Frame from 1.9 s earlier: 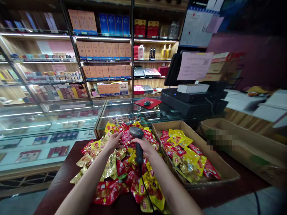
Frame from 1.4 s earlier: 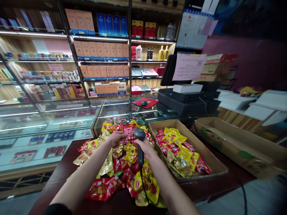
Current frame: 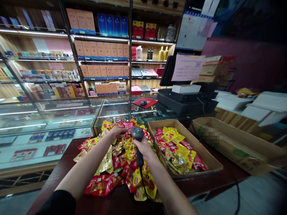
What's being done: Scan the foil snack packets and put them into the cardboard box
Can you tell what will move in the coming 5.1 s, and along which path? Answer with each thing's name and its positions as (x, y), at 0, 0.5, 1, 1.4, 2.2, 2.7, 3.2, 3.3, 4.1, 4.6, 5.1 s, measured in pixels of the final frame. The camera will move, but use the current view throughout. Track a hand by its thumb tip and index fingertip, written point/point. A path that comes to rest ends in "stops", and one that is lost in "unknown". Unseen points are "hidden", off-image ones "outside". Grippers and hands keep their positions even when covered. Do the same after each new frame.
handheld barcode scanner: (138, 140) (178, 135) (192, 138) (155, 139) (142, 146) (146, 143) (138, 137) (138, 137) (141, 139) (133, 151) (134, 150)
red foil snack packet: (129, 127) (163, 128) hidden hidden hidden hidden hidden hidden hidden hidden hidden
yellow foil snack packet: hidden hidden hidden hidden (130, 143) (130, 140) (130, 132) (131, 131) (127, 130) stops
left hand: (130, 129)/(127, 129) (166, 130)/(164, 130) (172, 131)/(170, 129) (141, 135)/(140, 134) (131, 152)/(131, 139) (129, 142)/(126, 142) (129, 132)/(130, 133) (129, 131)/(130, 130) (128, 132)/(123, 133) (129, 130)/(126, 130) (128, 130)/(125, 129)
right hand: (132, 140)/(133, 139) (172, 133)/(171, 132) (184, 135)/(183, 132) (149, 139)/(149, 136) (136, 146)/(136, 143) (140, 144)/(140, 141) (133, 133)/(132, 133) (132, 132)/(130, 133) (133, 140)/(134, 138) (126, 154)/(128, 155) (127, 152)/(129, 152)

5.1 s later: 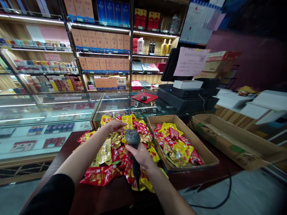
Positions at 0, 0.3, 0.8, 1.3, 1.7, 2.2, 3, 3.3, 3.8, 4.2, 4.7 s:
handheld barcode scanner: (133, 144) (142, 129) (176, 122) (168, 120) (140, 129) (137, 133) (137, 133) (134, 132) (135, 135) (131, 142) (132, 141)
yellow foil snack packet: (127, 122) (130, 123) (160, 119) (162, 127) (163, 134) stops
yellow foil snack packet: hidden hidden hidden hidden hidden (128, 134) (125, 131) (125, 131) (124, 123) (126, 123) (127, 123)
left hand: (128, 124)/(125, 123) (131, 126)/(128, 126) (162, 119)/(159, 119) (151, 120)/(148, 119) (130, 130)/(129, 128) (129, 145)/(129, 136) (124, 135)/(123, 135) (124, 133)/(123, 135) (125, 126)/(122, 126) (128, 127)/(122, 127) (127, 127)/(124, 127)
right hand: (126, 145)/(128, 146) (137, 130)/(137, 128) (170, 119)/(172, 119) (163, 119)/(161, 117) (135, 129)/(135, 127) (131, 133)/(132, 132) (132, 132)/(132, 130) (129, 132)/(129, 130) (129, 136)/(129, 134) (123, 142)/(126, 142) (126, 141)/(128, 140)

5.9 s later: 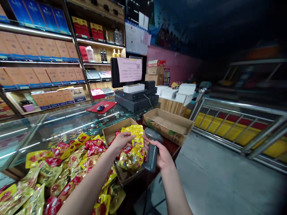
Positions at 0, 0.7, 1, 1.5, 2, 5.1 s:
handheld barcode scanner: (153, 144) (135, 143) (88, 159) (50, 185) (66, 166) (105, 146)
gold foil snack packet: hidden hidden hidden (45, 195) (61, 181) (93, 153)
left hand: (137, 136)/(134, 136) (88, 147)/(89, 146) (47, 176)/(49, 172) (31, 202)/(35, 191) (52, 174)/(55, 172) (77, 153)/(82, 149)
right hand: (149, 142)/(144, 136) (132, 141)/(126, 134) (82, 161)/(80, 155) (40, 192)/(38, 190) (60, 169)/(59, 165) (101, 147)/(99, 146)

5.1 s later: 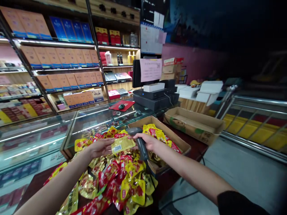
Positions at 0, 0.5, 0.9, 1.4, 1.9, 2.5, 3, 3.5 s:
handheld barcode scanner: (138, 138) (163, 124) (150, 129) (116, 158) (118, 166) (120, 154) (118, 153) (117, 161)
gold foil snack packet: (122, 145) (150, 131) (149, 131) stops
red foil snack packet: hidden hidden hidden hidden (110, 170) (106, 157) (108, 160) (103, 153)
left hand: (115, 141)/(116, 140) (140, 124)/(138, 122) (126, 133)/(125, 132) (100, 166)/(101, 162) (110, 179)/(108, 171) (103, 166)/(106, 162) (103, 155)/(108, 159) (106, 157)/(103, 157)
right hand: (134, 138)/(132, 137) (159, 123)/(156, 122) (147, 130)/(144, 128) (112, 162)/(110, 160) (114, 170)/(112, 167) (117, 157)/(116, 156) (114, 155)/(114, 152) (112, 165)/(111, 163)

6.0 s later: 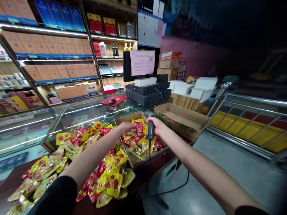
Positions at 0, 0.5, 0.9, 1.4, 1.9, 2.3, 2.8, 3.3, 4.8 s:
handheld barcode scanner: (151, 121) (117, 129) (77, 163) (77, 166) (95, 148) (96, 148) (92, 151) (80, 158) (149, 131)
gold foil snack packet: hidden hidden (63, 180) (63, 175) (82, 151) (87, 148) (86, 146) hidden (137, 128)
left hand: (138, 125)/(136, 125) (102, 135)/(103, 134) (63, 170)/(66, 167) (69, 172)/(67, 175) (79, 154)/(79, 152) (85, 152)/(86, 149) (85, 148)/(82, 146) (86, 143)/(85, 140) (135, 130)/(133, 127)
right hand: (146, 121)/(146, 120) (111, 130)/(111, 128) (71, 167)/(71, 166) (71, 170)/(69, 169) (88, 151)/(89, 147) (90, 151)/(89, 146) (82, 156)/(85, 152) (69, 163)/(71, 168) (143, 128)/(144, 125)

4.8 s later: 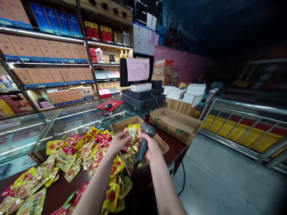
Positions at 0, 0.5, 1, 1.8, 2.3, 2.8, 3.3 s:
handheld barcode scanner: (146, 136) (116, 146) (74, 179) (87, 164) (92, 149) (92, 151) (79, 176)
gold foil snack packet: (134, 134) (142, 145) stops
red foil snack packet: hidden hidden outside (63, 178) (79, 157) (75, 154) (74, 146)
left hand: (132, 136)/(130, 132) (99, 150)/(99, 145) (59, 203)/(61, 195) (68, 171)/(69, 170) (76, 154)/(84, 157) (76, 155)/(75, 154) (75, 147)/(74, 147)
right hand: (140, 134)/(141, 131) (111, 146)/(111, 141) (64, 184)/(67, 180) (81, 164)/(82, 161) (87, 150)/(85, 148) (85, 155)/(85, 151) (69, 182)/(73, 187)

